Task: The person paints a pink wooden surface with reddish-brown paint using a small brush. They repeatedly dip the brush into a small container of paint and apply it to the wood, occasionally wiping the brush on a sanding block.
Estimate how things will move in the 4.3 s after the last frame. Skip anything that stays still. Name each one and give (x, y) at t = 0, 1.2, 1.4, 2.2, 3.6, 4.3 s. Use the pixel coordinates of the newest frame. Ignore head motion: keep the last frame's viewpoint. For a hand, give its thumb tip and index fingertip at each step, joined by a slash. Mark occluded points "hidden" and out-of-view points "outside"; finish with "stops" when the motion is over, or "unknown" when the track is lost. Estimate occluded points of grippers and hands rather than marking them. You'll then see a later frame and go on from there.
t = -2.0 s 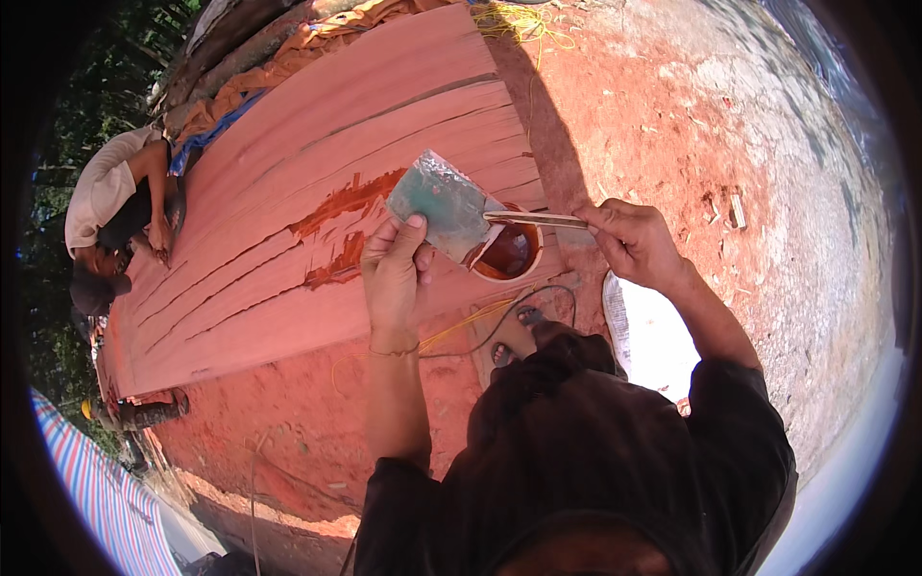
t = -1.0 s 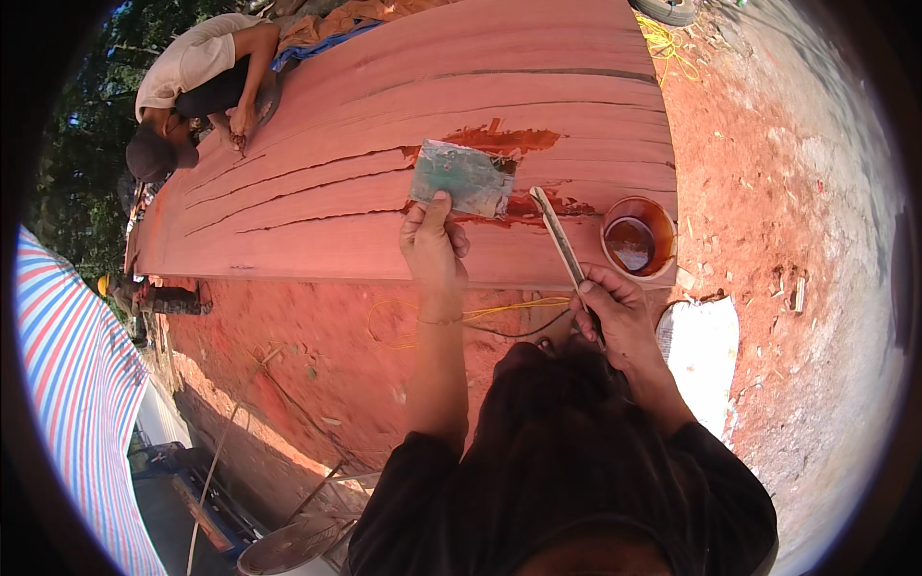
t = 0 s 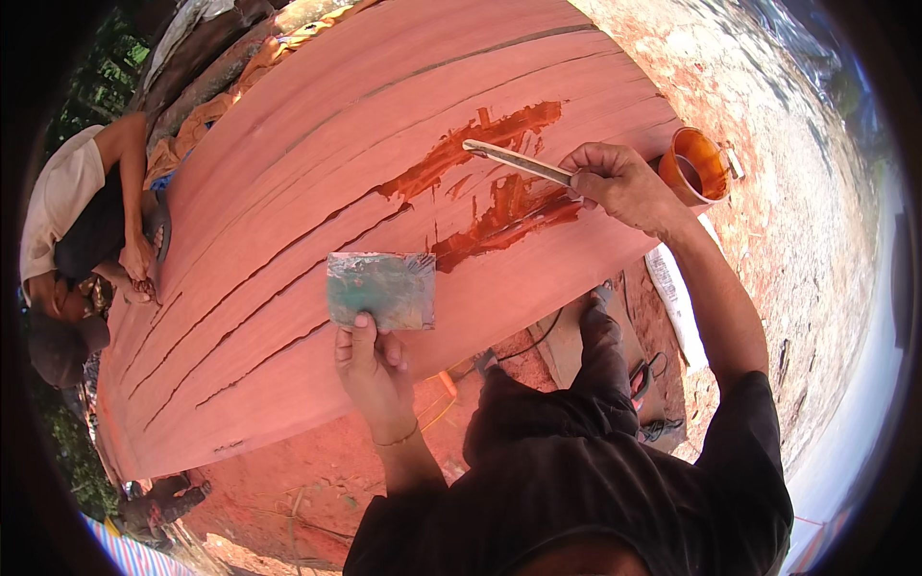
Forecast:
green-stained metal scraper plate: (380, 291) (353, 305) (354, 290) (395, 183) (312, 216) (304, 238)
thin wooden applicator stick: (520, 161) (501, 139) (471, 161) (489, 187) (525, 140) (515, 142)
left hand: (355, 315)/(366, 318) (327, 331)/(335, 324) (331, 314)/(342, 315) (365, 194)/(371, 203) (286, 239)/(298, 245) (279, 263)/(289, 268)
right hand: (574, 180)/(564, 179) (552, 161)/(541, 148) (527, 180)/(515, 170) (554, 192)/(532, 183) (570, 155)/(556, 148) (566, 162)/(555, 150)

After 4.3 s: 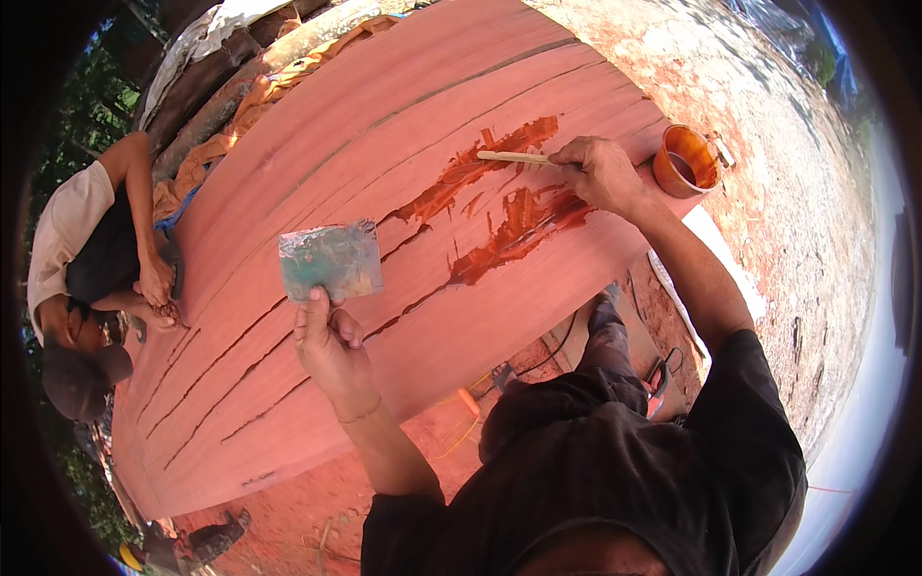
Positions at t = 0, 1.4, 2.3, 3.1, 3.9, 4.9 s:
green-stained metal scraper plate: (330, 262) (341, 285) (329, 308) (329, 315) (330, 321) (336, 327)
thin wooden applicator stick: (517, 157) (547, 163) (474, 205) (516, 170) (491, 173) (462, 195)
left hand: (308, 288)/(317, 292) (322, 314)/(332, 315) (312, 337)/(321, 337) (313, 344)/(324, 342) (317, 351)/(328, 356) (322, 357)/(332, 354)
right hand: (567, 171)/(555, 161) (576, 185)/(573, 179) (508, 222)/(504, 214) (556, 190)/(547, 180) (532, 197)/(524, 183) (503, 211)/(496, 202)

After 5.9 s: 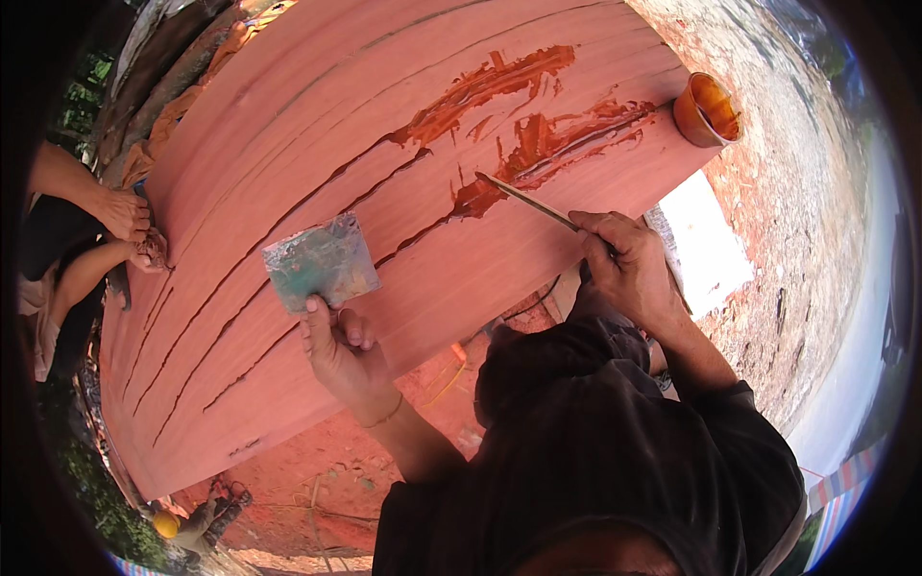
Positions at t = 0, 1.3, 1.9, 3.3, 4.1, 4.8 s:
green-stained metal scraper plate: (320, 265) (372, 228) (459, 245) (753, 69) (779, 162) (676, 44)
thin wooden applicator stick: (530, 202) (527, 210) (554, 194) (545, 197) (534, 225) (505, 222)
left hand: (304, 305)/(319, 301) (357, 256)/(363, 252) (416, 260)/(435, 248) (733, 63)/(726, 70) (757, 147)/(779, 147) (647, 26)/(670, 29)
right hand: (591, 235)/(578, 215) (580, 238)/(567, 221) (609, 224)/(597, 212) (576, 237)/(574, 224) (550, 244)/(541, 228) (539, 254)/(529, 233)

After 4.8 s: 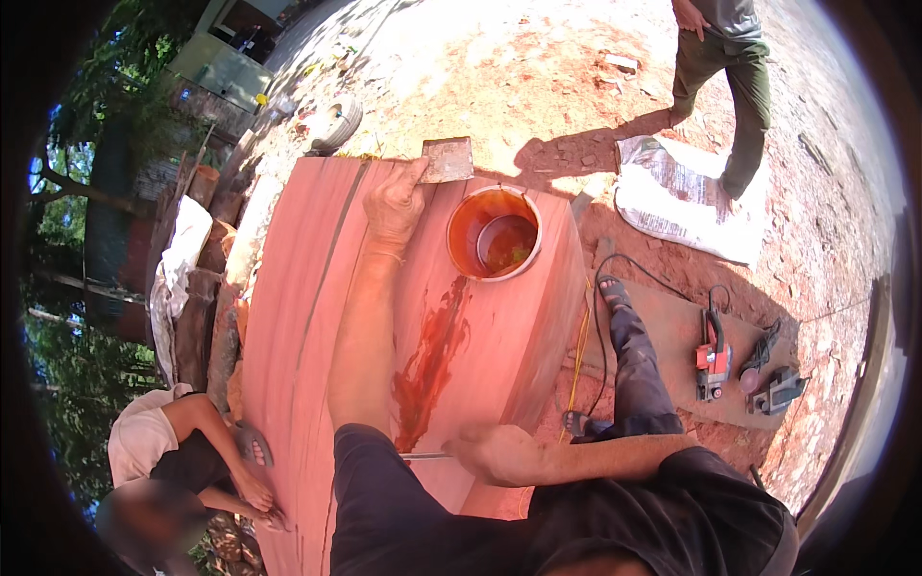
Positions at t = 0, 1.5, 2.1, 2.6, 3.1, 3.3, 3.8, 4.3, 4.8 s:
green-stained metal scraper plate: (447, 160) (460, 181) stops
thin wooden applicator stick: (426, 456) (429, 451) (415, 454) (404, 456) (442, 445) (445, 411) (417, 332) (417, 358) (406, 356)
small orange paint container: (493, 233) (493, 233) (493, 233) (482, 245) (344, 499) (392, 528) (429, 537) (442, 532) (426, 527)
left hand: (415, 177)/(427, 157) (512, 282)/(424, 191) (499, 276)/(507, 293) (486, 272)/(490, 273) (353, 525)/(355, 523) (394, 555)/(395, 552) (438, 569)/(443, 563) (472, 560)/(476, 554) (457, 543)/(461, 539)
right hand: (467, 458)/(452, 448) (468, 450)/(453, 444) (465, 452)/(454, 444) (480, 454)/(472, 446) (496, 435)/(475, 429) (497, 405)/(476, 400) (445, 299)/(432, 302) (433, 318)/(421, 326) (429, 317)/(415, 325)

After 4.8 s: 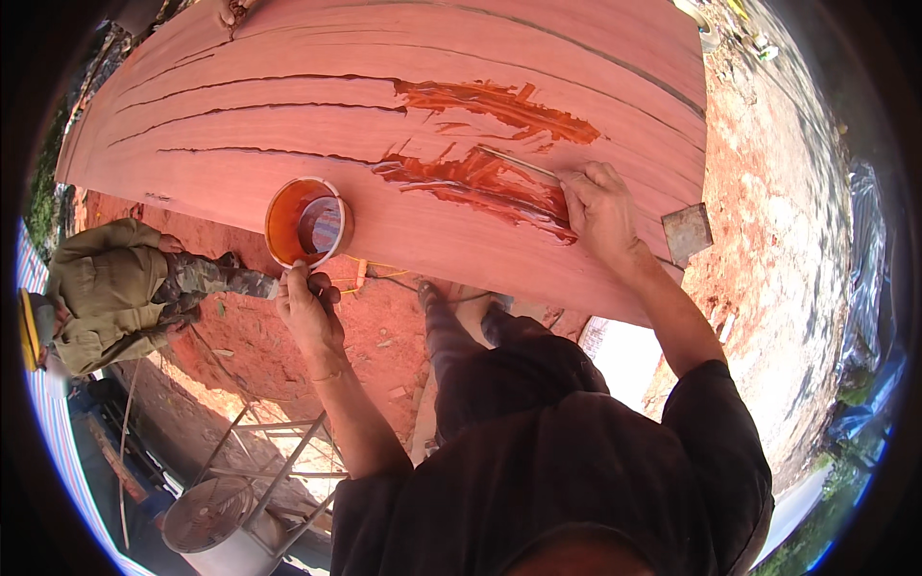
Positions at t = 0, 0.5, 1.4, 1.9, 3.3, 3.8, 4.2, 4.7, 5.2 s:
thin wooden applicator stick: (520, 161) (492, 177) (456, 188) (457, 194) (421, 192) (434, 188) (469, 219) (552, 260) (569, 252)
right hand: (569, 191)/(560, 177) (550, 192)/(541, 180) (513, 214)/(503, 199) (495, 232)/(490, 219) (467, 225)/(463, 210) (469, 223)/(468, 216) (502, 265)/(503, 246) (592, 304)/(592, 286) (607, 288)/(607, 273)

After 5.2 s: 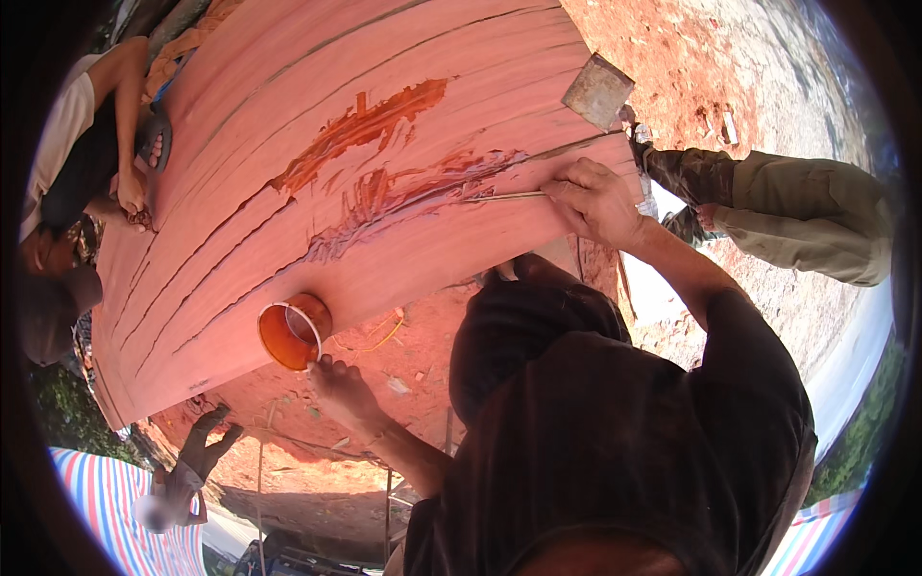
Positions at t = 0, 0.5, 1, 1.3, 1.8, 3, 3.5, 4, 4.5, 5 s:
thin wooden applicator stick: (504, 196) (504, 185) (511, 178) (520, 175) (528, 149) (505, 152) (496, 170) (497, 195) (514, 178) (526, 178)
right hand: (562, 200)/(550, 188) (560, 198)/(549, 183) (569, 187)/(558, 174) (578, 180)/(566, 169) (586, 164)/(573, 151) (563, 160)/(547, 147) (552, 174)/(537, 162) (559, 202)/(544, 186) (566, 186)/(554, 174) (575, 181)/(560, 173)

